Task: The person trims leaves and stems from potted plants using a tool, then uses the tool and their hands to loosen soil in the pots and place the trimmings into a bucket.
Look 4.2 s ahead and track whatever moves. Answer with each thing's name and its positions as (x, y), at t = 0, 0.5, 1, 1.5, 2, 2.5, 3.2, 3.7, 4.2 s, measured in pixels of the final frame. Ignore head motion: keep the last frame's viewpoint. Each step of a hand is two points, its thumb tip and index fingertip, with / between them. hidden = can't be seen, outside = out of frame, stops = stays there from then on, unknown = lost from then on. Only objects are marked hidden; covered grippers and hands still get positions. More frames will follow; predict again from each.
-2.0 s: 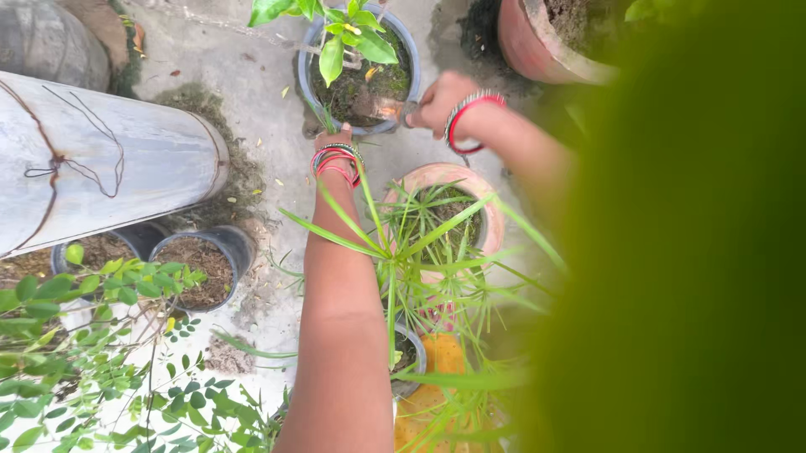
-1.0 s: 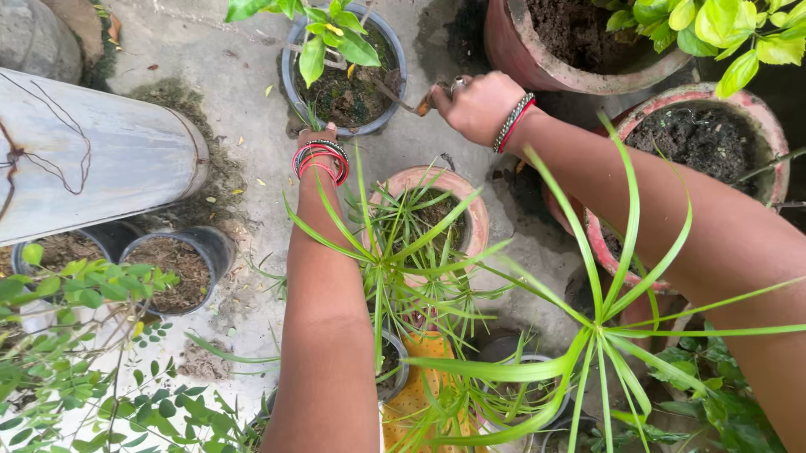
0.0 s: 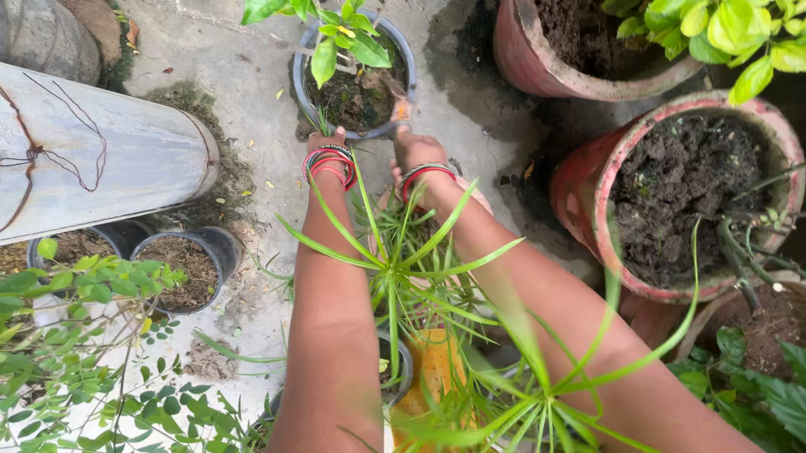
rusty hand hoe with dark handle: (401, 111) (536, 297) outside outside outside outside outside outside outside
bunch of green grass weeds: (322, 123) (357, 269) outside outside outside outside outside outside outside
left hand: (340, 128)/(329, 136) (264, 394)/(270, 358) outside outside outside outside outside outside outside
right hand: (404, 128)/(403, 145) (524, 240)/(505, 253) outside outside outside outside outside outside outside

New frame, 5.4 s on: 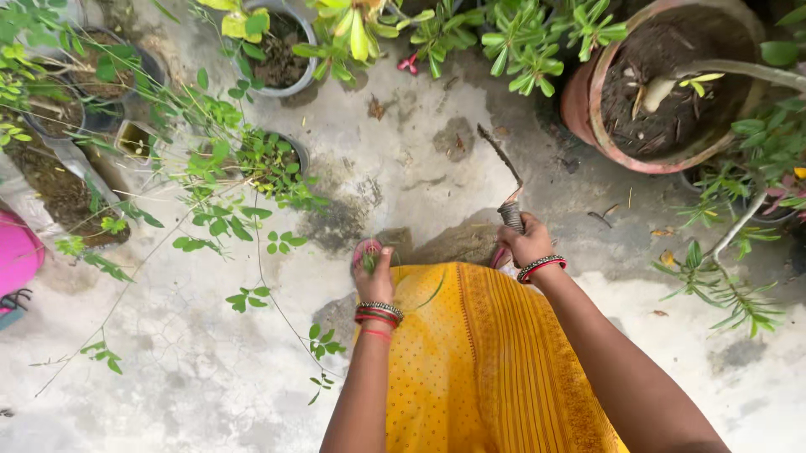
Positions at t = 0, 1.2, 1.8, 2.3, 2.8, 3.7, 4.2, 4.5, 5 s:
rusty hand hoe with dark handle: (515, 191) (510, 142) (491, 84) (478, 116) (484, 112) (481, 126) (478, 131) (460, 116) (407, 70)
bunch of green grass weeds: (371, 262) hidden outside outside hidden hidden hidden hidden hidden
small gray pot with curved-stem plant: outside outside outside outside (388, 26) stops
left hand: (383, 252)/(389, 255) (448, 338)/(450, 332) outside/(394, 15) outside (349, 35)/(350, 47) (414, 8)/(413, 11) (415, 16)/(407, 16) (379, 54)/(368, 47) (367, 50)/(374, 27)
right hand: (501, 232)/(506, 230) (518, 199)/(521, 183) (487, 122)/(497, 126) (471, 143)/(480, 151) (465, 137)/(472, 144) (468, 155)/(474, 161) (464, 161)/(473, 166) (457, 147)/(469, 150) (419, 83)/(429, 73)

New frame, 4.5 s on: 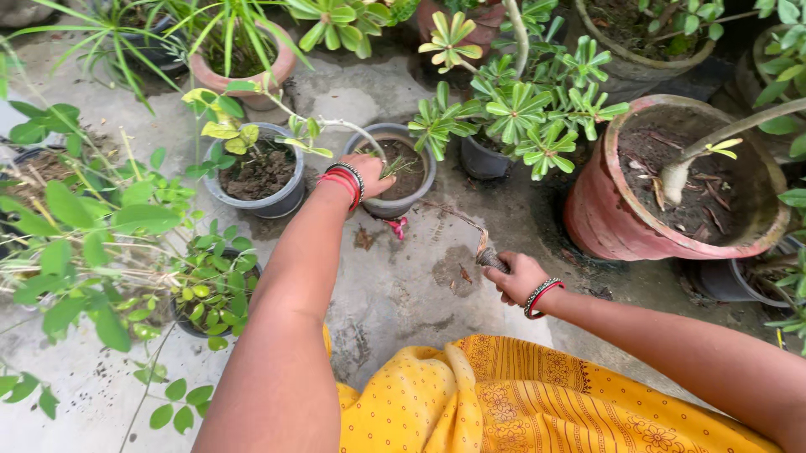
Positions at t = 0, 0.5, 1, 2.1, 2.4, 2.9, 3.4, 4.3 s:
rusty hand hoe with dark handle: (481, 237) (420, 185) (421, 202) (428, 188) (406, 200) (431, 197) (441, 189) (448, 193)
left hand: (387, 184)/(375, 180) (373, 184)/(381, 166) (387, 185)/(392, 178) (352, 185)/(342, 186) (344, 186)/(341, 187) (353, 176)/(350, 183) (380, 202)/(382, 209) (377, 205)/(380, 208)
right hand: (482, 271)/(496, 277) (436, 195)/(445, 190) (434, 226)/(441, 218) (434, 208)/(437, 198) (410, 216)/(414, 210) (436, 219)/(442, 206) (449, 191)/(448, 199) (446, 204)/(452, 205)

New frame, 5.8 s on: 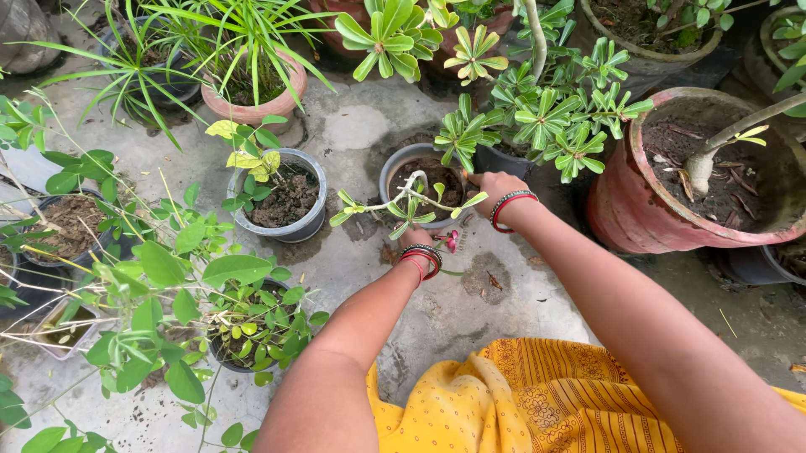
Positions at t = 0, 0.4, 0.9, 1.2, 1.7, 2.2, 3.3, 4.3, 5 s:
rusty hand hoe with dark handle: (463, 177) (486, 222) (500, 224) (473, 218) (521, 253) (435, 253) outside outside outside
bunch of green grass weeds: hidden (377, 211) (375, 210) (379, 215) (376, 211) (351, 208) outside outside outside
left hand: (414, 223)/(413, 224) (402, 205)/(399, 208) (397, 203)/(395, 207) (399, 206)/(396, 210) (398, 206)/(395, 208) (350, 213)/(345, 199) outside outside outside
right hand: (470, 196)/(469, 179) (499, 255)/(497, 226) (505, 254)/(506, 233) (494, 224)/(483, 236) (549, 260)/(531, 269) (467, 278)/(438, 265) outside outside outside

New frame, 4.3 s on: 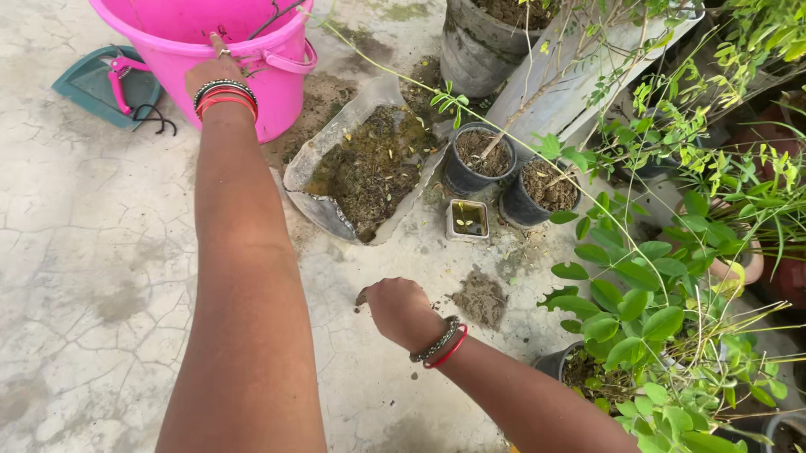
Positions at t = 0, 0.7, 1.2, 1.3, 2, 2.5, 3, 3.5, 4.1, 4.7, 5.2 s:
rusty hand hoe with dark handle: (363, 297) (380, 308) (436, 331) (453, 338) outside outside outside outside outside outside outside
bunch of green grass weeds: (239, 60) (222, 155) (369, 396) (415, 430) hidden hidden hidden hidden hidden hidden hidden
pink plastic bucket: (214, 44) (218, 90) outside outside outside stops
left hand: (232, 68)/(208, 30) (214, 157)/(206, 160) (369, 416)/(347, 399) (408, 444)/(385, 426) outside outside outside outside outside outside outside
right hand: (386, 310)/(373, 308) (384, 336)/(380, 333) (435, 341)/(432, 337) (475, 372)/(469, 360) outside outside outside outside outside outside outside

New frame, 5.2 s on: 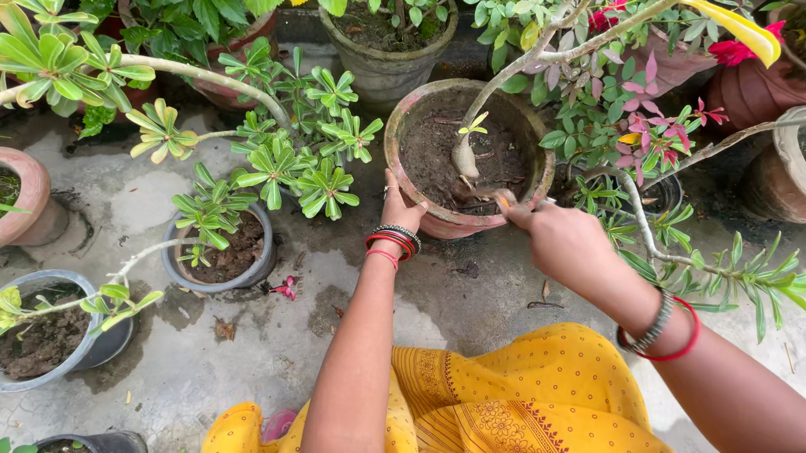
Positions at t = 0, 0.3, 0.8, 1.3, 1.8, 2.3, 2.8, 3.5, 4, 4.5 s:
rusty hand hoe with dark handle: (502, 199) (457, 171) (447, 141) (527, 176) (541, 156) (564, 176) (573, 200) (556, 208) (430, 227) (214, 340)
bunch of dry brown leaves: (474, 189) (474, 189) (474, 189) (474, 189) (474, 189) (474, 189) (491, 197) (476, 182) (157, 350) outside
left hand: (423, 204)/(384, 168) (420, 204)/(378, 169) (420, 204)/(378, 170) (423, 206)/(381, 171) (418, 205)/(378, 173) (444, 197)/(449, 175) (463, 211)/(496, 219) (461, 190)/(469, 179) (131, 372)/(129, 338) outside
right hand: (537, 234)/(506, 205) (502, 207)/(468, 186) (480, 179)/(453, 156) (575, 204)/(535, 189) (571, 188)/(555, 177) (584, 214)/(582, 202) (577, 244)/(587, 219) (569, 252)/(573, 221) (478, 264)/(453, 241) (348, 358)/(315, 339)

